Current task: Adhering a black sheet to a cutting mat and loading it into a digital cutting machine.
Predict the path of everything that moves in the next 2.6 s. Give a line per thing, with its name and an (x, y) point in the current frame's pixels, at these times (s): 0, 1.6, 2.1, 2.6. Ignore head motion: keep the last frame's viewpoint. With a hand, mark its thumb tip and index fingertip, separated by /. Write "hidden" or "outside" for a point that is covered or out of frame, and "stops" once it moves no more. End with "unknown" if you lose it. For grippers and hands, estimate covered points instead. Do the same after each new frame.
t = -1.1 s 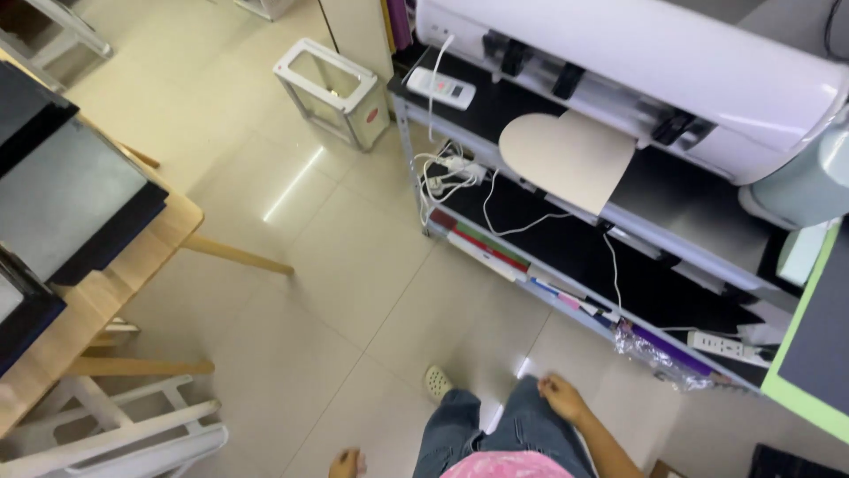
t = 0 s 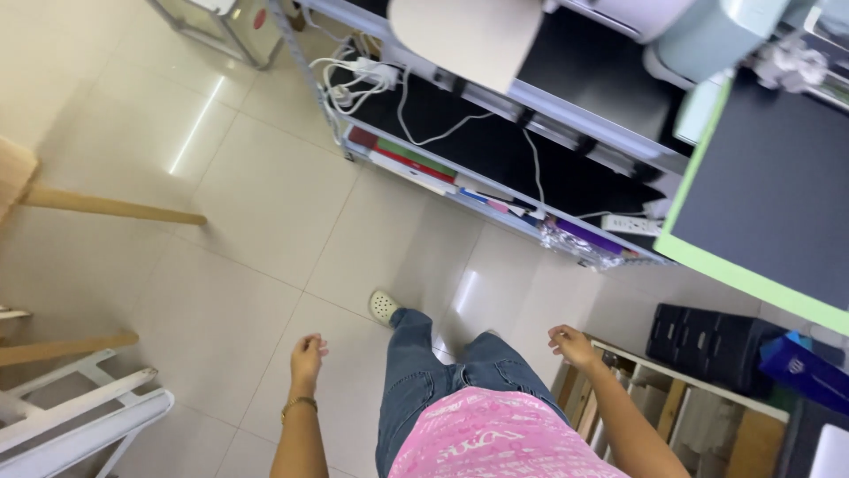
left hand: (320, 335)/(323, 332) outside (521, 475)/outside (469, 423)/(475, 423)

